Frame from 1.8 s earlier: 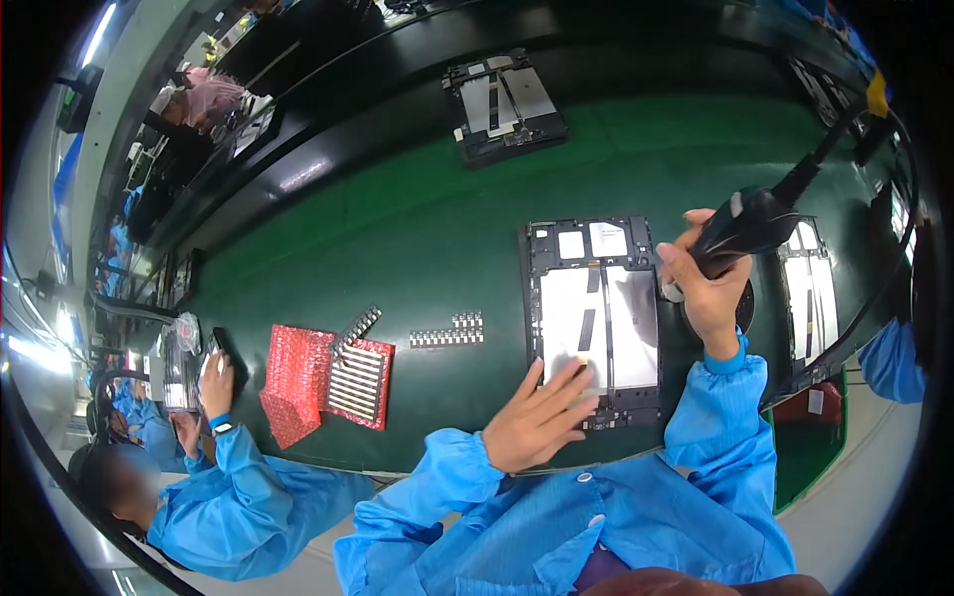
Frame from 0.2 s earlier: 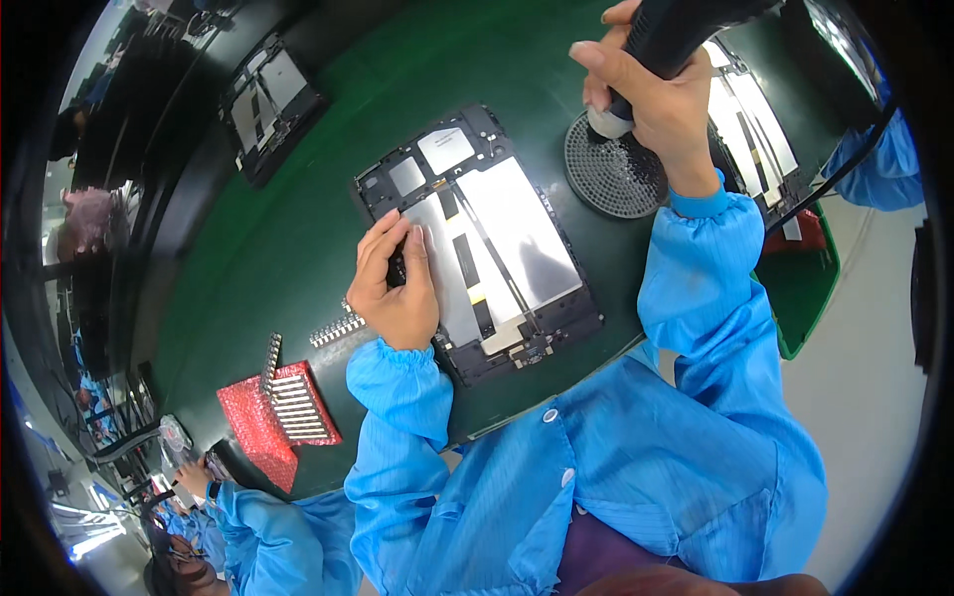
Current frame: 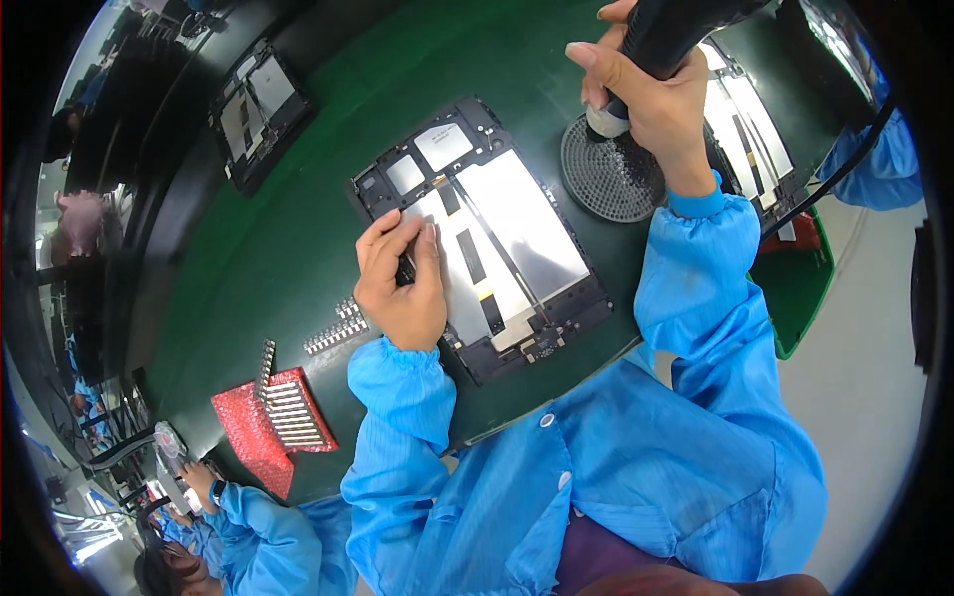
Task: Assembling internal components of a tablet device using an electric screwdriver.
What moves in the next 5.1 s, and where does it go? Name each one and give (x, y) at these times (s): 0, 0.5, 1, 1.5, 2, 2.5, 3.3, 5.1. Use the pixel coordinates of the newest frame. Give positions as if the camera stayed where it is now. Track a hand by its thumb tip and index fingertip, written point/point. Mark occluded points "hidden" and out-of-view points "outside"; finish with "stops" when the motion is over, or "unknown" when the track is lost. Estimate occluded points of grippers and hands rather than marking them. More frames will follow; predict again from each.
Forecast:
black electric screwdriver: (660, 37) (641, 23) (680, 37) (675, 39) (682, 54) (270, 183) (362, 149) (340, 151)
open tablet chassis: (477, 243) (485, 238) (488, 243) (488, 243) (488, 243) (482, 257) (486, 275) (457, 208)
left hand: (425, 233)/(415, 222) (443, 235)/(432, 224) (384, 262)/(380, 253) (411, 253)/(402, 245) (422, 262)/(405, 248) (444, 273)/(422, 250) (450, 273)/(425, 249) (560, 306)/(554, 258)
right hand: (579, 48)/(606, 14) (587, 54)/(607, 17) (608, 46)/(617, 8) (602, 50)/(607, 16) (619, 57)/(619, 11) (294, 273)/(262, 201) (311, 228)/(301, 190) (320, 194)/(315, 102)

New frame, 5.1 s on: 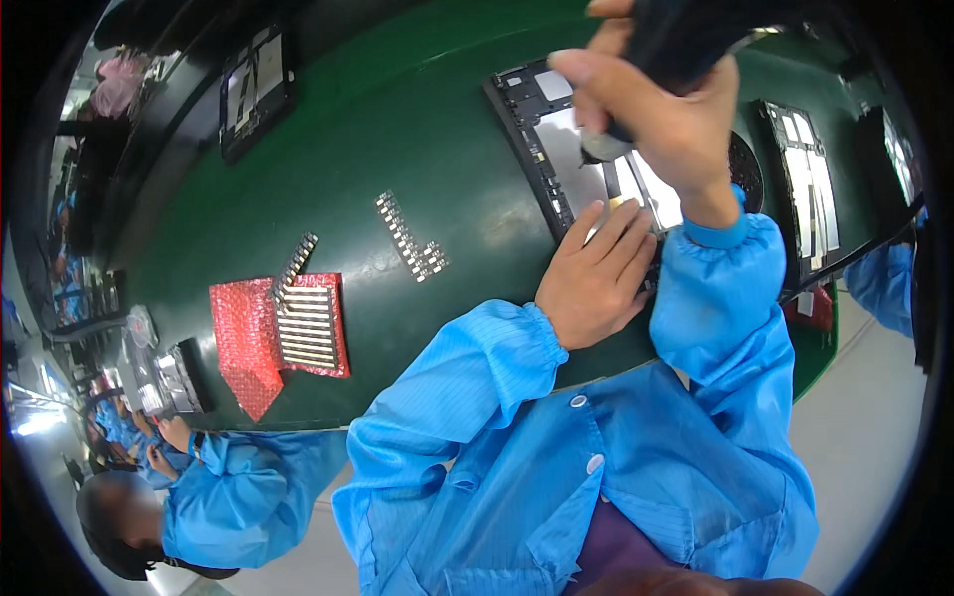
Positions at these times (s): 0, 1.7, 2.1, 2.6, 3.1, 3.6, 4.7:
black electric screwdriver: (674, 52) (766, 91) (731, 108) (715, 105) (703, 111) (710, 107) (700, 90)
open tablet chassis: (584, 167) (530, 85) outside (392, 5) stops
strip of small metal brackets: (404, 238) (404, 238) (404, 238) (401, 248) (459, 235) (478, 237) hidden
left hand: (640, 294)/(657, 246) (590, 183)/(582, 134) (428, 55)/(407, 26) (384, 251)/(390, 205) (459, 245)/(439, 207) (473, 237)/(468, 222) (449, 200)/(450, 184)
right hand: (626, 69)/(666, 5) (665, 88)/(696, 44) (630, 129)/(654, 93) (623, 119)/(644, 89) (616, 130)/(636, 91) (627, 131)/(654, 91) (663, 128)/(681, 107)

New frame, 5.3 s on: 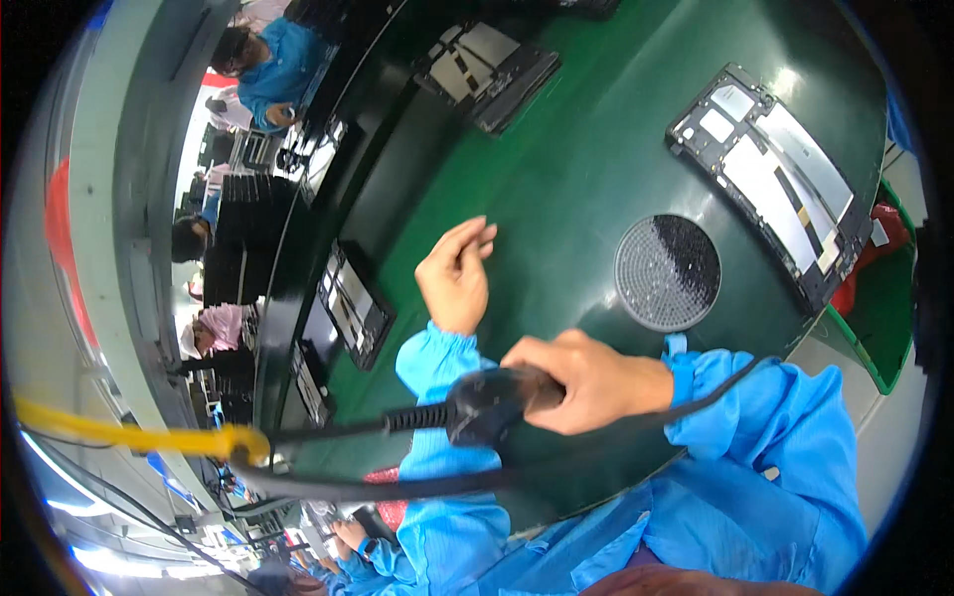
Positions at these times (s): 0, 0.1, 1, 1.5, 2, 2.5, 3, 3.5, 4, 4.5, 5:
black electric screwdriver: (495, 402) (491, 406) (480, 371) (680, 151) (636, 155) (633, 151) (626, 156) (667, 158) (650, 201) (403, 351) (407, 344)
open tablet chassis: (484, 72) (484, 72) (490, 213) (547, 368) (555, 361) (564, 359) stops
left hand: (478, 236)/(482, 218) (522, 178)/(491, 144) (485, 295)/(458, 264) (584, 459)/(559, 436) (596, 449)/(554, 418) (491, 377)/(462, 353) (466, 406)/(458, 395) (510, 388)/(506, 381) (502, 360)/(499, 357) (512, 355)/(502, 348) (511, 355)/(506, 349)
right hand: (524, 409)/(510, 368) (521, 417)/(506, 373) (506, 396)/(498, 350) (596, 220)/(615, 184) (569, 224)/(584, 185) (573, 226)/(585, 190) (569, 231)/(581, 194) (599, 204)/(604, 154) (587, 235)/(589, 178) (408, 393)/(398, 358) (419, 380)/(401, 351)

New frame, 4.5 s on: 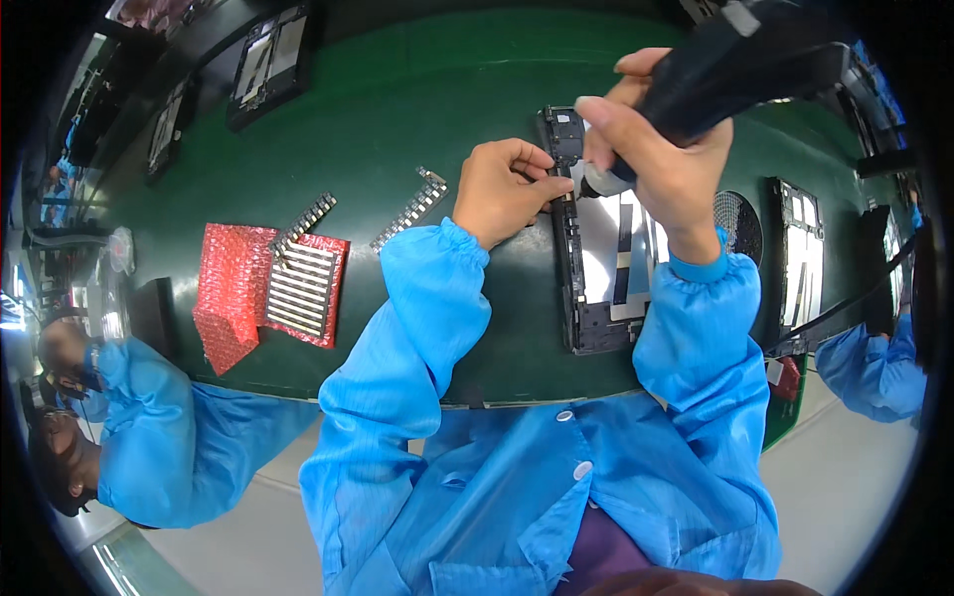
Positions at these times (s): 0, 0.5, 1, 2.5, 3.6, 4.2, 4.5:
black electric screwdriver: (713, 82) (673, 75) (670, 82) (711, 96) stops
left hand: (567, 185)/(550, 172) (567, 185)/(556, 176) (566, 182)/(558, 176) (566, 212)/(562, 201) stops
right hand: (588, 106)/(610, 68) (566, 109)/(588, 66) (550, 128)/(572, 89) (593, 120)/(619, 70) stops

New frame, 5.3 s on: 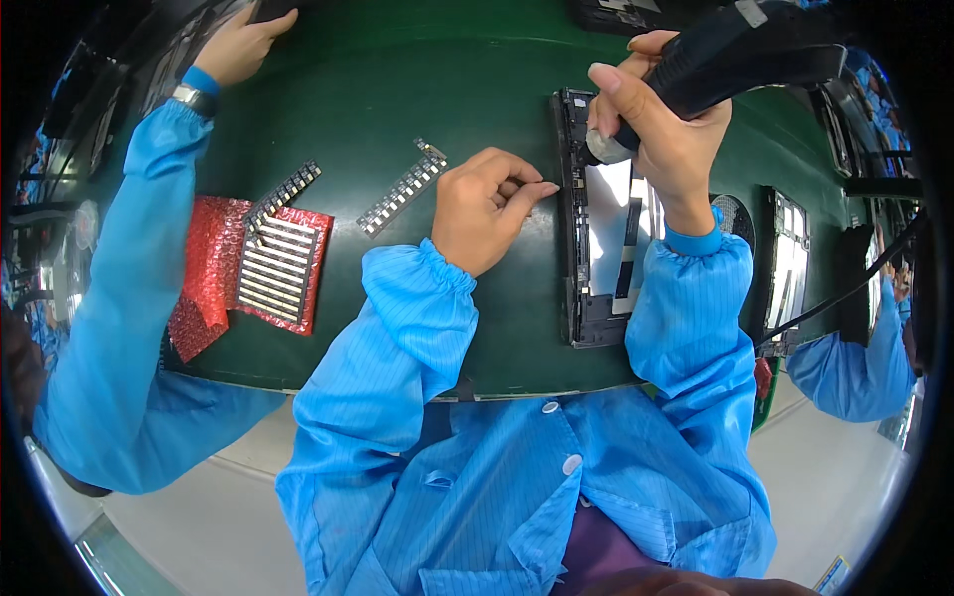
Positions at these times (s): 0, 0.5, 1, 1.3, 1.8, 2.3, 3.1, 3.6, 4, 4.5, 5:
black electric screwdriver: (715, 63) (712, 63) (701, 73) (737, 91) (731, 95) (717, 92) (770, 108) (806, 268) (749, 221) (720, 203) (825, 243)
open tablet chassis: (622, 221) (622, 221) (622, 221) (622, 221) (622, 221) (622, 221) (623, 216) (664, 78) outside outside outside
open tablet chassis: (616, 12) (616, 12) (616, 12) (616, 12) (616, 12) (616, 12) (616, 12) (616, 12) (616, 12) outside (685, 159)
left hand: (545, 187)/(535, 180) (535, 178)/(530, 170) (541, 190)/(532, 182) (540, 187)/(535, 176) (549, 195)/(551, 180) (552, 196)/(545, 182) (585, 368)/(600, 333) (621, 138)/(637, 120) (568, 42)/(591, 17) outside (525, 254)/(561, 214)
right hand: (605, 77)/(628, 39) (601, 78)/(626, 42) (578, 88)/(606, 61) (623, 87)/(652, 41) (601, 103)/(637, 42) (585, 107)/(619, 47) (681, 95)/(711, 46) (699, 274)/(739, 225) (664, 232)/(698, 193) (682, 239)/(699, 218) (778, 208)/(796, 194)

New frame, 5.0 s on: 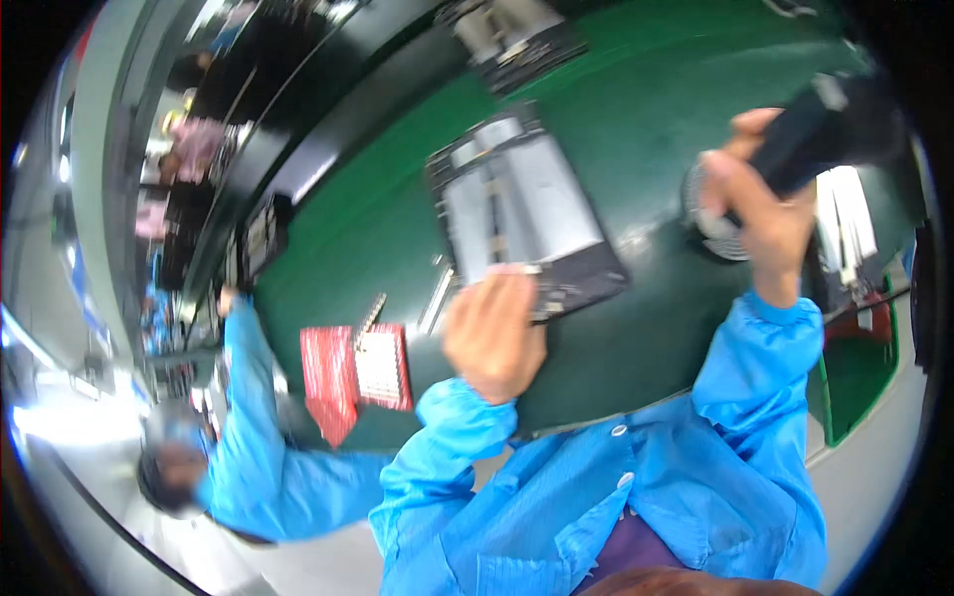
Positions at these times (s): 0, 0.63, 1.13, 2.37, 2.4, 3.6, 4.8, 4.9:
black electric screwdriver: (797, 146) (773, 158) (784, 156) (779, 159) (782, 159) (576, 159) (719, 130) (767, 112)
open tablet chassis: (522, 216) (532, 276) (532, 276) (532, 276) (532, 276) (595, 301) (607, 277) (607, 277)
strip of small metal brackets: (437, 298) (437, 298) (437, 298) (437, 298) (437, 298) (437, 298) (425, 264) (427, 274)
left hand: (525, 315)/(526, 279) (446, 264)/(424, 249) (447, 253)/(454, 257) (513, 247)/(508, 243) (513, 246)/(508, 243) (578, 263)/(542, 191) (452, 268)/(429, 248) (451, 273)/(427, 254)
right hand: (711, 154)/(733, 116) (709, 161)/(719, 115) (709, 168)/(723, 123) (712, 165)/(721, 116) (713, 165)/(721, 116) (507, 229)/(514, 187) (832, 175)/(627, 63) (863, 161)/(700, 56)

